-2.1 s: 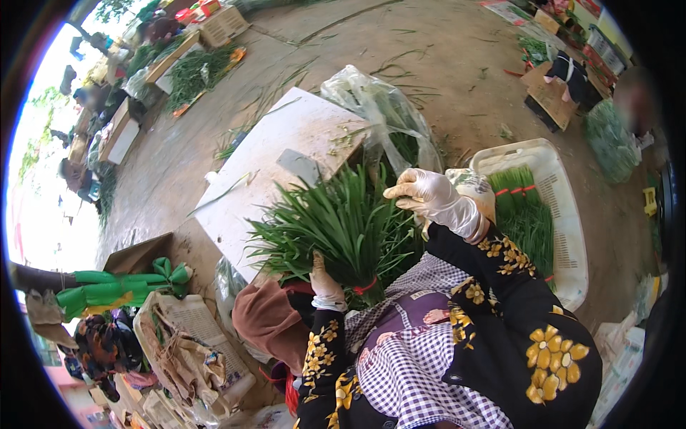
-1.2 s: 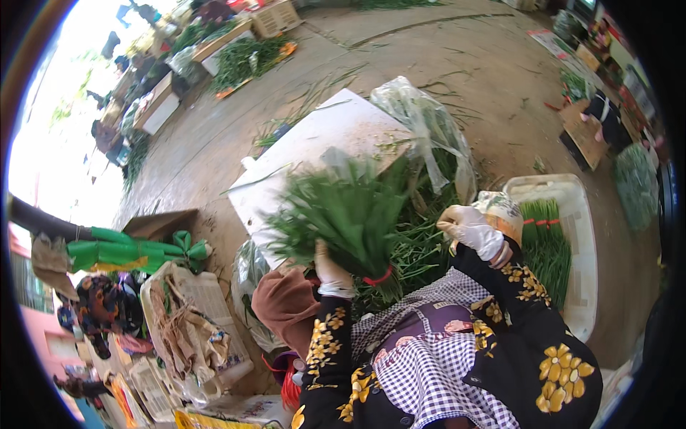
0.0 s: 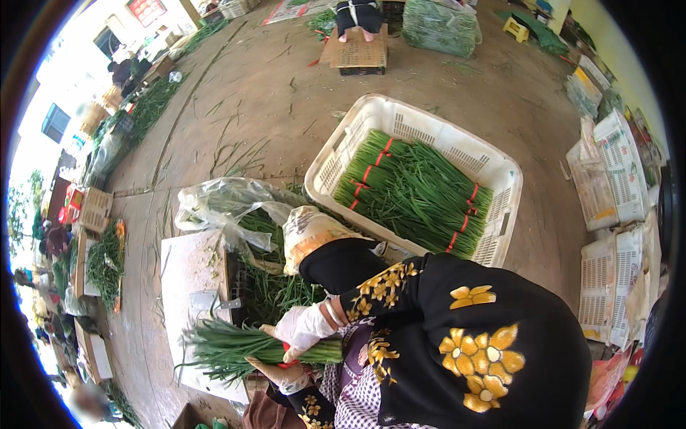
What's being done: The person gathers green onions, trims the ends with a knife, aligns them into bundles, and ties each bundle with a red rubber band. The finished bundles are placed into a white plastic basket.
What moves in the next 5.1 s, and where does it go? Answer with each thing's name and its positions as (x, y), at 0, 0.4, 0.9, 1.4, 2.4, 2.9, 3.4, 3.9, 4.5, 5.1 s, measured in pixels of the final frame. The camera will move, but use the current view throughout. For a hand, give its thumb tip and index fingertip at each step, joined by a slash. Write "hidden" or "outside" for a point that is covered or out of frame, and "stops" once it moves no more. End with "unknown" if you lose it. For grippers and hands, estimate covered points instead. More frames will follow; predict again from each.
green onion bundle tied with red band: (260, 350) (251, 330) (321, 205) (458, 103) (394, 197) (392, 194) (380, 175) stops
left hand: (243, 361)/(249, 340) (226, 342)/(230, 320) (271, 274)/(275, 246) (211, 364)/(228, 343) (231, 410)/(235, 394) (234, 385)/(241, 370) (241, 383)/(246, 369) (267, 348)/(274, 339) (283, 252)/(282, 244) (279, 264)/(284, 270)
right hand: (288, 362)/(269, 327) (278, 315)/(258, 314) (306, 231)/(279, 176) (443, 94)/(436, 75) (348, 208)/(358, 182) (348, 205)/(358, 173) (327, 180)/(319, 165) (263, 223)/(267, 221) (259, 253)/(255, 256) (281, 248)/(276, 217)

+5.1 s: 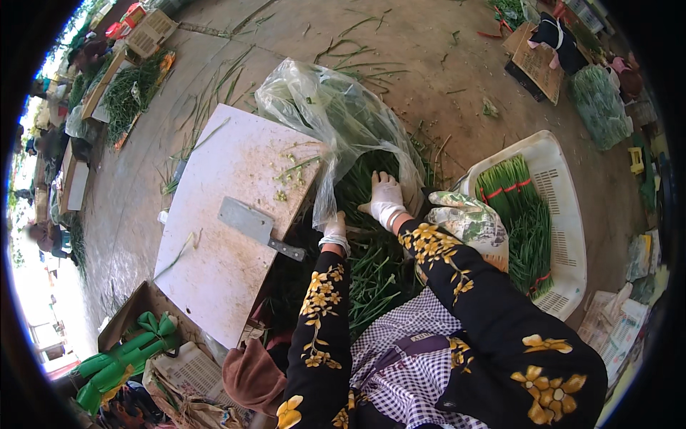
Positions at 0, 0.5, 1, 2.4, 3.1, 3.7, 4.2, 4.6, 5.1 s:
large bunch of loose green onions: (364, 161) (364, 167) (358, 169) (357, 178) (347, 170) (390, 209) (182, 273) (207, 290) (205, 295)
left hand: (339, 211)/(335, 216) (337, 211)/(337, 216) (333, 214)/(338, 214) (339, 199)/(356, 205) (326, 181)/(350, 173) (408, 218)/(431, 217) (289, 286)/(300, 263) (257, 290)/(264, 281) (268, 290)/(272, 284)
right hand: (363, 207)/(378, 171) (353, 216)/(367, 185) (358, 211)/(364, 191) (355, 185)/(365, 177) (330, 175)/(345, 174) (420, 225)/(413, 218) (293, 311)/(278, 246) (261, 271)/(274, 243) (272, 292)/(272, 281)

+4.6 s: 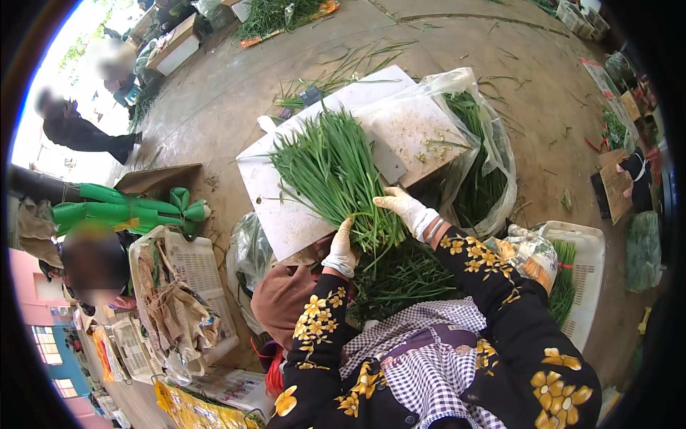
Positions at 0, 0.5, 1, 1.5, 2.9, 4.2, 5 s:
large bunch of loose green onions: (338, 177) (338, 177) (338, 185) (308, 188) (219, 147) (252, 170) (255, 181)
smaller bunch of loose green onions: hidden hidden hidden (389, 159) (328, 145) stops
left hand: (349, 218)/(356, 216) (360, 223)/(363, 221) (350, 229)/(353, 226) (334, 225)/(338, 225) (291, 203)/(272, 186) (256, 174)/(263, 158) (242, 240)/(228, 222)
right hand: (373, 200)/(385, 191) (368, 224)/(367, 218) (384, 212)/(377, 218) (424, 182)/(413, 188) (307, 246)/(283, 186) (227, 182)/(221, 164) (241, 172)/(231, 164)

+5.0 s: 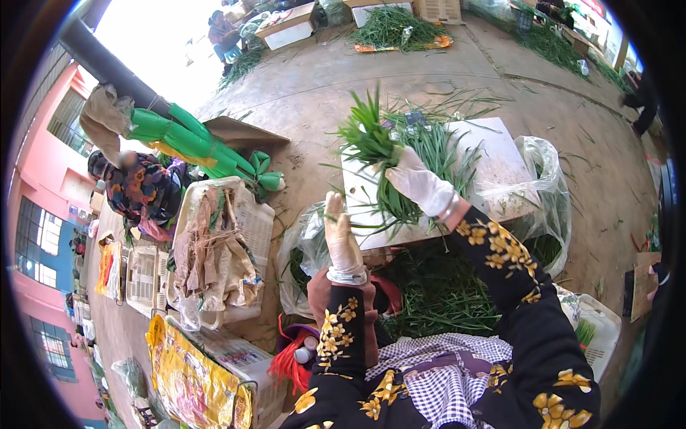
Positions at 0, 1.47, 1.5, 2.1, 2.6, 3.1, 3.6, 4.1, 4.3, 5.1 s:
large bunch of loose green onions: (388, 166) (547, 244) (550, 246) (554, 277) (555, 276) (543, 271) (559, 266) (547, 268) (549, 269) (557, 279)
left hand: (345, 215)/(331, 195) (445, 290)/(442, 291) (439, 291)/(436, 292) (471, 257)/(466, 256) (478, 285)/(489, 276) (484, 309)/(498, 299) (443, 321)/(444, 310) (488, 306)/(495, 300) (492, 307)/(498, 302) (482, 302)/(479, 281)
right hand: (380, 154)/(372, 144) (614, 196)/(606, 192) (617, 198)/(609, 193) (602, 240)/(595, 234) (625, 232)/(617, 225) (605, 234)/(601, 232) (626, 236)/(622, 237) (612, 231)/(609, 231) (612, 233)/(608, 231) (617, 237)/(613, 233)

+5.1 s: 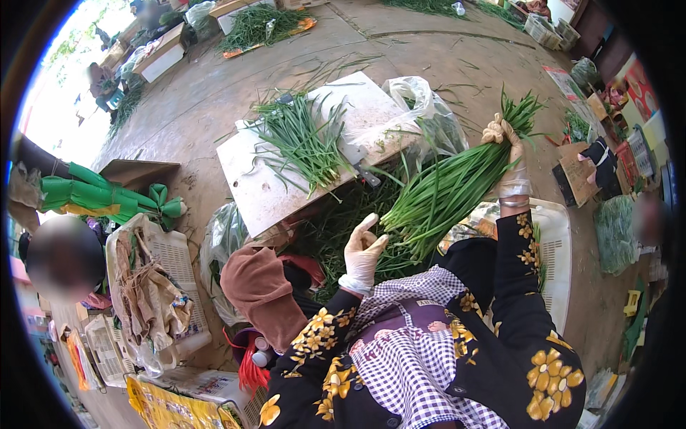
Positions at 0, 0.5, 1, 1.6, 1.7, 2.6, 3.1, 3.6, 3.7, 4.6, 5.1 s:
large bunch of loose green onions: (456, 184) (458, 183) (455, 184) (438, 190) (434, 190) (443, 178) (437, 180) (444, 181) (442, 178) (451, 188) (456, 189)
left hand: (388, 237)/(376, 218) (382, 253)/(378, 243) (373, 242)/(377, 243) (381, 232)/(408, 236) (396, 241)/(416, 243) (390, 231)/(393, 225) (394, 230)/(397, 223) (403, 239)/(412, 239) (392, 242)/(401, 247) (398, 228)/(401, 223) (386, 261)/(380, 265)
right hand: (506, 121)/(499, 118) (516, 121)/(509, 115) (507, 125)/(502, 125) (494, 150)/(492, 152) (490, 149)/(489, 151) (500, 133)/(496, 137) (497, 134)/(491, 135) (507, 131)/(501, 132) (511, 128)/(505, 127) (507, 131)/(500, 126) (519, 135)/(514, 129)

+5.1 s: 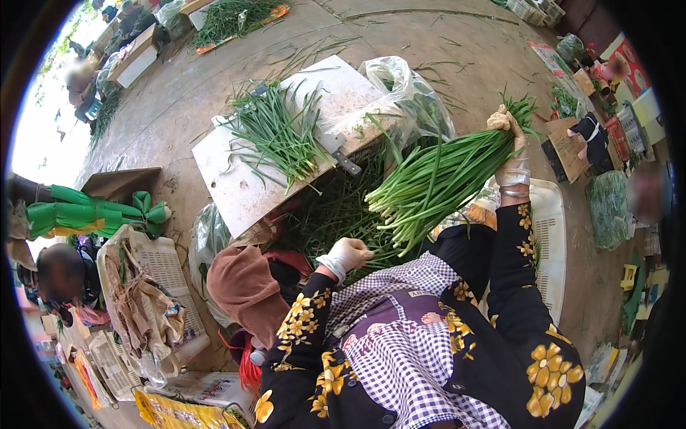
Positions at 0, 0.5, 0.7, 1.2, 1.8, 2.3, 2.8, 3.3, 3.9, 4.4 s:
large bunch of loose green onions: (445, 174) (439, 178) (443, 176) (445, 175) (437, 179) (455, 177) (456, 197) (462, 199) (456, 191) (448, 189)
left hand: (375, 252)/(369, 256) (379, 224)/(381, 229) (376, 225)/(374, 230) (387, 238)/(387, 234) (386, 220)/(385, 211) (375, 231)/(374, 227) (393, 229)/(404, 223) (381, 223)/(386, 219) (412, 234)/(393, 201) (399, 221)/(390, 210)
right hand: (510, 114)/(505, 109) (501, 115)/(495, 110) (505, 116)/(500, 110) (503, 113)/(497, 108) (493, 115)/(486, 111) (517, 116)/(511, 111) (518, 125)/(514, 127) (534, 134)/(531, 139) (518, 127)/(510, 125) (506, 126)/(499, 121)

